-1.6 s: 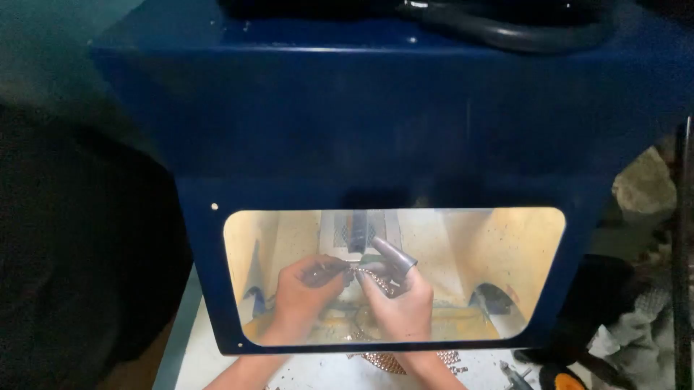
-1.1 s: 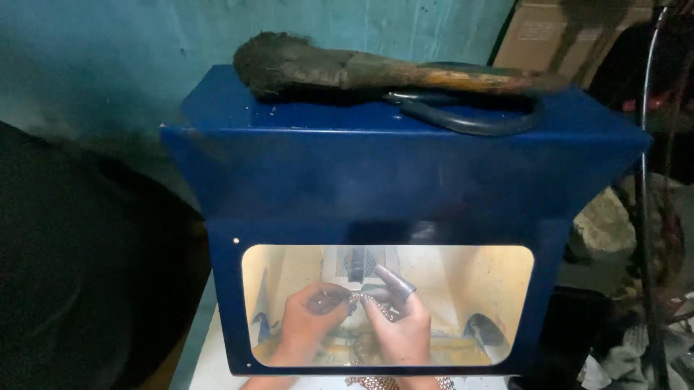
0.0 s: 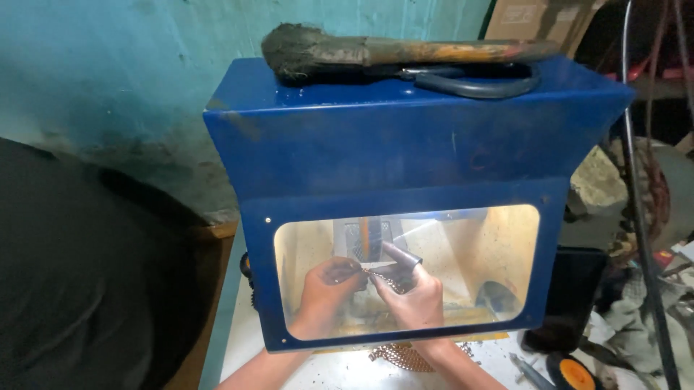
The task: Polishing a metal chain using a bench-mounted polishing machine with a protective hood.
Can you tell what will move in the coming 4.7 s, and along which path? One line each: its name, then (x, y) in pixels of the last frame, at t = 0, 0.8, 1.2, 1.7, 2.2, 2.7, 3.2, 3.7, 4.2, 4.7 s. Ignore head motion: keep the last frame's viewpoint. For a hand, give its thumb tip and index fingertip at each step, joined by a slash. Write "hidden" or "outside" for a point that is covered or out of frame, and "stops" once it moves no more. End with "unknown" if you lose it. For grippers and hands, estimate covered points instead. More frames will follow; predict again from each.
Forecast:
right hand: (369, 279)/(384, 243) (379, 272)/(395, 237) (378, 276)/(395, 241) (378, 276)/(396, 240) (378, 276)/(397, 239) (381, 275)/(396, 236) (376, 275)/(393, 237) (375, 276)/(391, 236) (381, 276)/(396, 236) (384, 273)/(394, 239)

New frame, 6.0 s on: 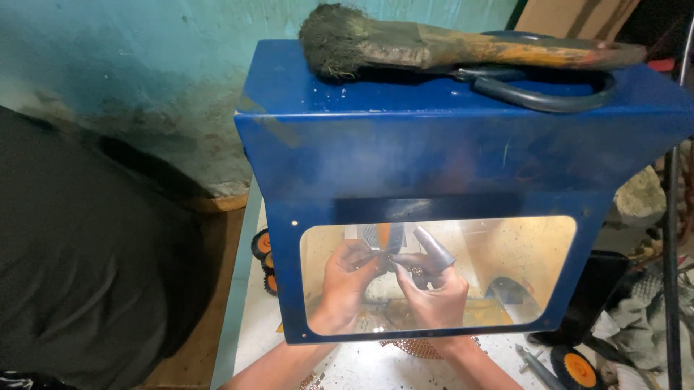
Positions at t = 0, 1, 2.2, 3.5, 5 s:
right hand: (395, 266)/(421, 227) (394, 263)/(418, 227) (393, 268)/(415, 231) (389, 272)/(408, 236) (390, 270)/(413, 235)

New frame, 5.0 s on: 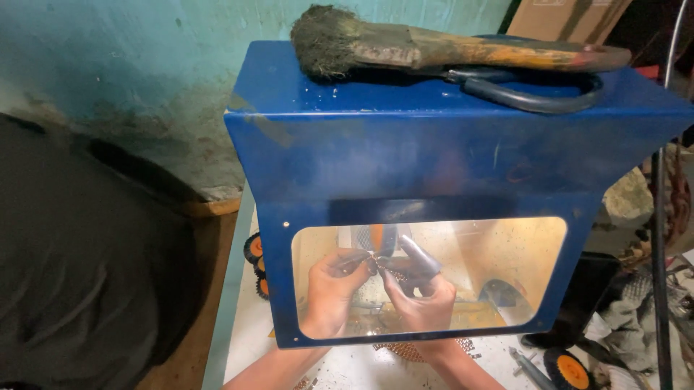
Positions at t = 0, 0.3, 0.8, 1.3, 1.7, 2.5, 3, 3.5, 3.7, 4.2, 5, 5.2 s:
left hand: (375, 263)/(369, 253) (375, 270)/(372, 258) (380, 260)/(374, 257) (375, 268)/(370, 253) (380, 270)/(377, 262) (375, 266)/(369, 256) (378, 273)/(376, 265) (377, 261)/(373, 256) (376, 262)/(373, 255) (379, 279)/(377, 267) (379, 269)/(377, 264) (376, 263)/(374, 255)
right hand: (382, 272)/(405, 237) (383, 277)/(404, 242) (385, 271)/(408, 237) (383, 278)/(411, 245) (387, 274)/(416, 244) (384, 275)/(410, 243) (387, 280)/(414, 245) (383, 274)/(409, 242) (382, 272)/(408, 241) (399, 271)/(414, 239) (384, 278)/(404, 238) (385, 273)/(406, 242)

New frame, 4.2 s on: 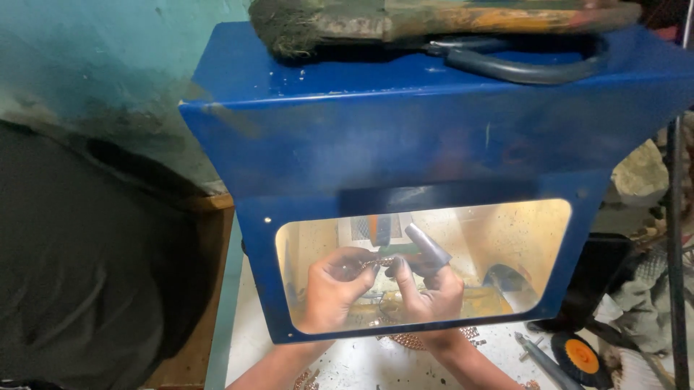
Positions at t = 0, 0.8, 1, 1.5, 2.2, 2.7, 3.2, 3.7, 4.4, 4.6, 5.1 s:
left hand: (377, 269)/(375, 257) (377, 259)/(374, 254) (373, 253)/(371, 245) (372, 251)/(373, 242) (373, 261)/(371, 256) (377, 247)/(373, 243) (379, 252)/(374, 247) (378, 259)/(376, 254) (378, 246)/(378, 243) (374, 252)/(368, 242) (372, 263)/(375, 255)
right hand: (395, 262)/(410, 227) (381, 269)/(400, 227) (381, 264)/(402, 231) (380, 263)/(403, 230) (388, 263)/(412, 230) (383, 260)/(410, 224) (380, 260)/(408, 228) (389, 258)/(417, 223) (381, 260)/(405, 227) (381, 266)/(407, 230) (390, 262)/(415, 231)

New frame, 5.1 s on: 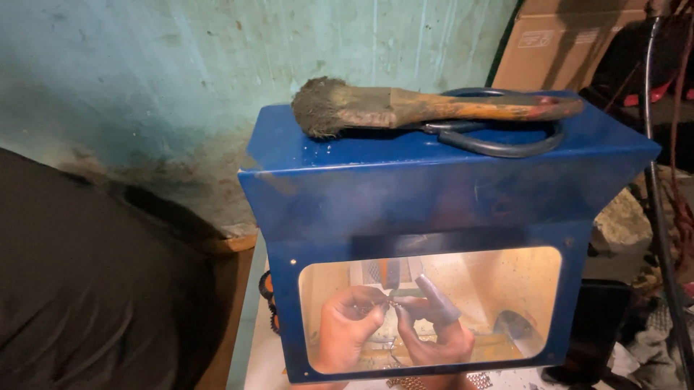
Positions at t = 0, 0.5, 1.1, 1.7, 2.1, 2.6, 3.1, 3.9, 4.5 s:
left hand: (383, 309)/(386, 301) (390, 294)/(386, 290) (395, 299)/(388, 295) (391, 309)/(389, 304) (390, 313)/(389, 299) (389, 299)/(375, 289) (387, 294)/(371, 283) (386, 298)/(383, 293) (388, 292)/(386, 288)
right hand: (400, 308)/(422, 278) (394, 306)/(416, 272) (397, 315)/(420, 271) (398, 314)/(432, 266) (403, 309)/(436, 265) (396, 305)/(423, 267) (394, 304)/(418, 269) (394, 305)/(423, 270) (393, 306)/(417, 271)

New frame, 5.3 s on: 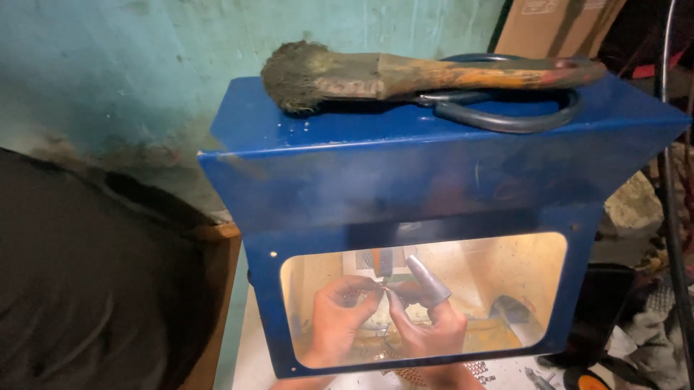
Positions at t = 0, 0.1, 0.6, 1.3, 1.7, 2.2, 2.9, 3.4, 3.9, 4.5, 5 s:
left hand: (382, 293)/(377, 286) (377, 289)/(375, 283) (381, 279)/(372, 273) (379, 290)/(379, 284) (377, 287)/(377, 281) (378, 280)/(382, 272) (375, 294)/(375, 282) (380, 286)/(378, 280) (380, 277)/(385, 274) (378, 291)/(375, 287) (374, 295)/(375, 287)

